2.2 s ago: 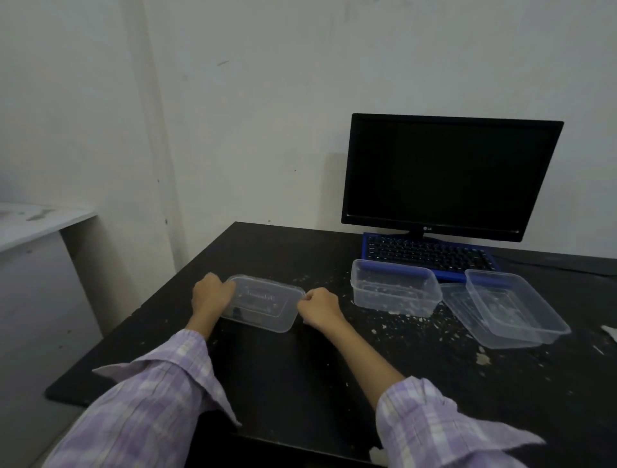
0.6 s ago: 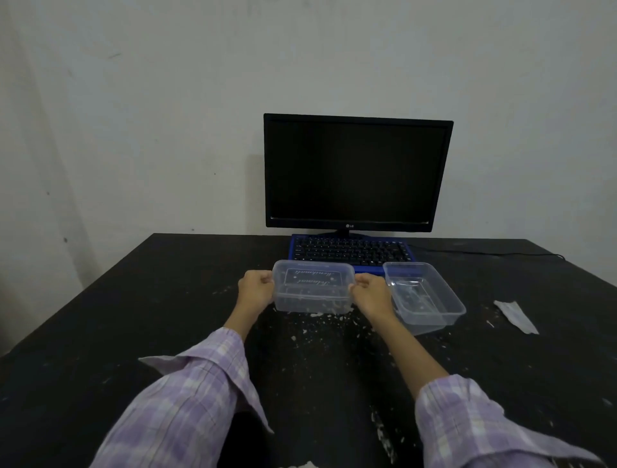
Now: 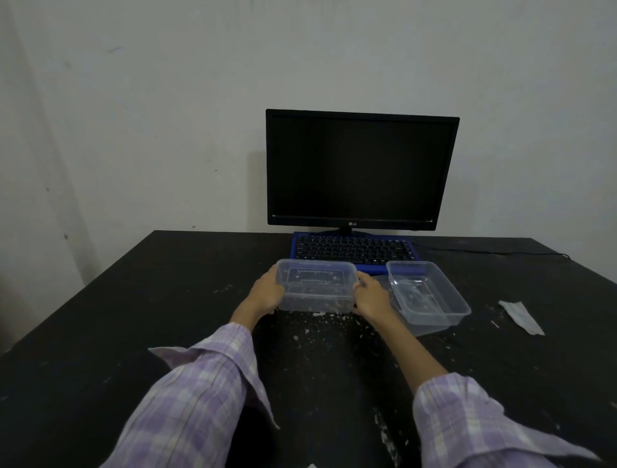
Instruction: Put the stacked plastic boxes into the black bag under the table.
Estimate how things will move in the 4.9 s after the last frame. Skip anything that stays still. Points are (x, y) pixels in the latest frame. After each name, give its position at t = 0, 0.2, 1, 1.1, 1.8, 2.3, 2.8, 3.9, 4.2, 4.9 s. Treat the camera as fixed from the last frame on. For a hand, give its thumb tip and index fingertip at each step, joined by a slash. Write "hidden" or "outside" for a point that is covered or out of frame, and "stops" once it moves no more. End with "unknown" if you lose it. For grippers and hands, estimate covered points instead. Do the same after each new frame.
clear plastic lid: (316, 276) (316, 276) (263, 300) (230, 321) outside outside outside hidden hidden hidden
clear plastic box: (316, 294) (316, 294) (260, 335) (225, 364) outside outside outside hidden hidden hidden
left hand: (295, 278)/(293, 267) (294, 278)/(293, 269) (207, 301)/(223, 285) (163, 328)/(184, 303) outside outside/(135, 462) outside outside outside (129, 462)/(135, 463)
right hand: (357, 282)/(353, 271) (357, 281)/(357, 269) (313, 304)/(316, 285) (289, 321)/(294, 297) outside outside outside outside outside outside

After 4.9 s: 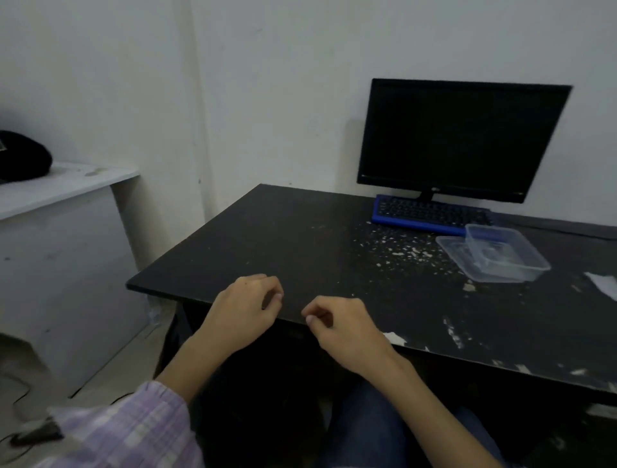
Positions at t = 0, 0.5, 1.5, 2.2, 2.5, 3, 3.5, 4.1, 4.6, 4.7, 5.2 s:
clear plastic box: (504, 253) (504, 253) (474, 242) (402, 242) (410, 240) (411, 239) (411, 239) (411, 239) (411, 239) (411, 239) (433, 246)
clear plastic lid: (478, 261) (478, 261) (478, 261) (478, 261) (478, 261) (476, 263) (489, 217) (454, 197) (410, 225) (411, 227) (429, 236)
left hand: (282, 290)/(282, 295) (422, 259)/(422, 258) (442, 224)/(441, 223) (364, 231)/(369, 232) (377, 216)/(377, 220) (436, 223)/(438, 226) (459, 199)/(457, 207) (420, 198)/(419, 197) (376, 219)/(376, 219) (375, 223)/(374, 222) (394, 236)/(392, 233)
right hand: (308, 315)/(301, 315) (467, 273)/(458, 268) (523, 245)/(513, 245) (440, 225)/(439, 223) (454, 230)/(450, 225) (514, 265)/(518, 269) (531, 207)/(528, 203) (489, 204)/(491, 196) (449, 235)/(444, 239) (452, 241)/(449, 239) (481, 245)/(471, 250)

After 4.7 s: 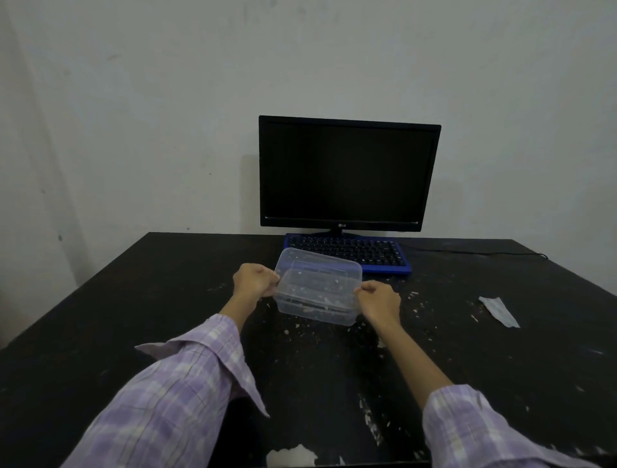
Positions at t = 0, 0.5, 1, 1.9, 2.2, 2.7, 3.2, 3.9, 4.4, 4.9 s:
clear plastic box: (316, 303) (341, 302) (341, 300) (343, 290) (343, 290) (341, 283) (263, 353) outside outside hidden
clear plastic lid: (318, 278) (341, 284) (344, 287) (347, 274) (347, 274) (346, 270) (240, 391) outside outside hidden
left hand: (278, 280)/(278, 278) (301, 291)/(299, 286) (305, 296)/(311, 293) (312, 280)/(316, 269) (308, 279)/(312, 283) (301, 270)/(312, 274) (197, 335)/(214, 320) outside outside outside
right hand: (360, 289)/(358, 285) (388, 288)/(380, 296) (379, 292)/(375, 292) (375, 283)/(375, 271) (377, 284)/(380, 279) (382, 272)/(375, 270) (319, 321)/(315, 312) outside outside outside

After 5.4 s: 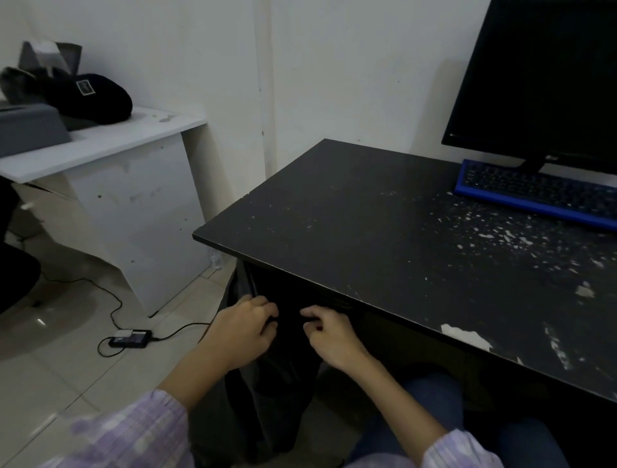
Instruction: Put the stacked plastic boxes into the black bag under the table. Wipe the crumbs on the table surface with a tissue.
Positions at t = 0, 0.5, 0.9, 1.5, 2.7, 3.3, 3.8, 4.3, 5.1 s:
white tissue: outside outside outside outside (550, 252) (546, 257) outside outside outside
black bag: (260, 386) (296, 378) hidden hidden hidden hidden hidden hidden hidden
left hand: (278, 320)/(281, 310) (391, 280)/(392, 279) (568, 275)/(567, 269) outside (515, 242)/(518, 238) (508, 244)/(515, 237) (575, 262)/(579, 254) (604, 274)/(608, 266) (607, 272)/(613, 265)
right hand: (306, 322)/(299, 307) (422, 308)/(407, 298) (601, 319)/(586, 302) outside (574, 263)/(544, 245) (546, 282)/(530, 254) outside outside outside

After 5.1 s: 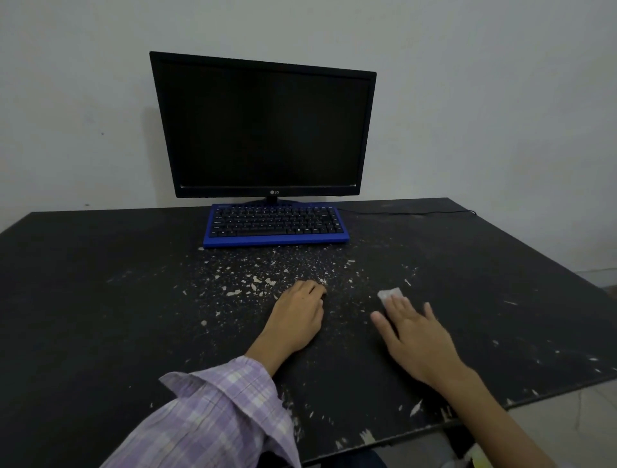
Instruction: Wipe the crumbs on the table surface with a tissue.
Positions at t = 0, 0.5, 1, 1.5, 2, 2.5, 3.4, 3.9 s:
white tissue: (390, 296) (337, 295) (342, 258) (326, 253) (327, 242) (299, 246) (272, 260) (283, 272)
left hand: (323, 294)/(327, 282) (322, 295)/(326, 282) (307, 277)/(308, 267) (295, 270)/(299, 262) (295, 270)/(299, 259) (261, 262)/(259, 252) (246, 262)/(244, 254) (234, 307)/(233, 293)
right hand: (380, 314)/(380, 289) (335, 323)/(332, 292) (318, 274)/(336, 257) (305, 268)/(322, 251) (309, 251)/(327, 241) (274, 259)/(297, 245) (266, 271)/(266, 256) (265, 290)/(278, 269)

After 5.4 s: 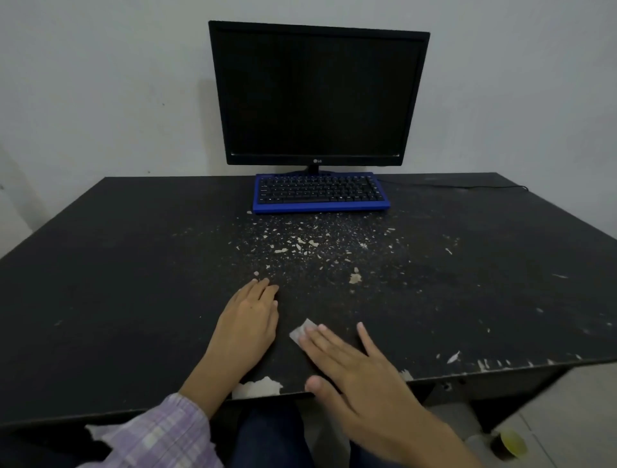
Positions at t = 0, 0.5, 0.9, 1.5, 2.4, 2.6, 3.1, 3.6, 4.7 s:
white tissue: (304, 332) (332, 338) (386, 334) (447, 275) (401, 198) (396, 192) (400, 198) (389, 214) (261, 216)
left hand: (271, 305)/(272, 291) (276, 305)/(277, 290) (354, 293)/(353, 274) (369, 267)/(366, 254) (372, 225)/(365, 215) (373, 224)/(366, 215) (372, 225)/(366, 216) (363, 224)/(357, 217) (227, 236)/(228, 225)
right hand: (314, 376)/(298, 326) (332, 386)/(330, 346) (386, 381)/(380, 334) (442, 298)/(440, 268) (386, 202)/(398, 198) (385, 192)/(392, 192) (396, 200)/(394, 196) (373, 221)/(383, 212) (228, 230)/(258, 216)

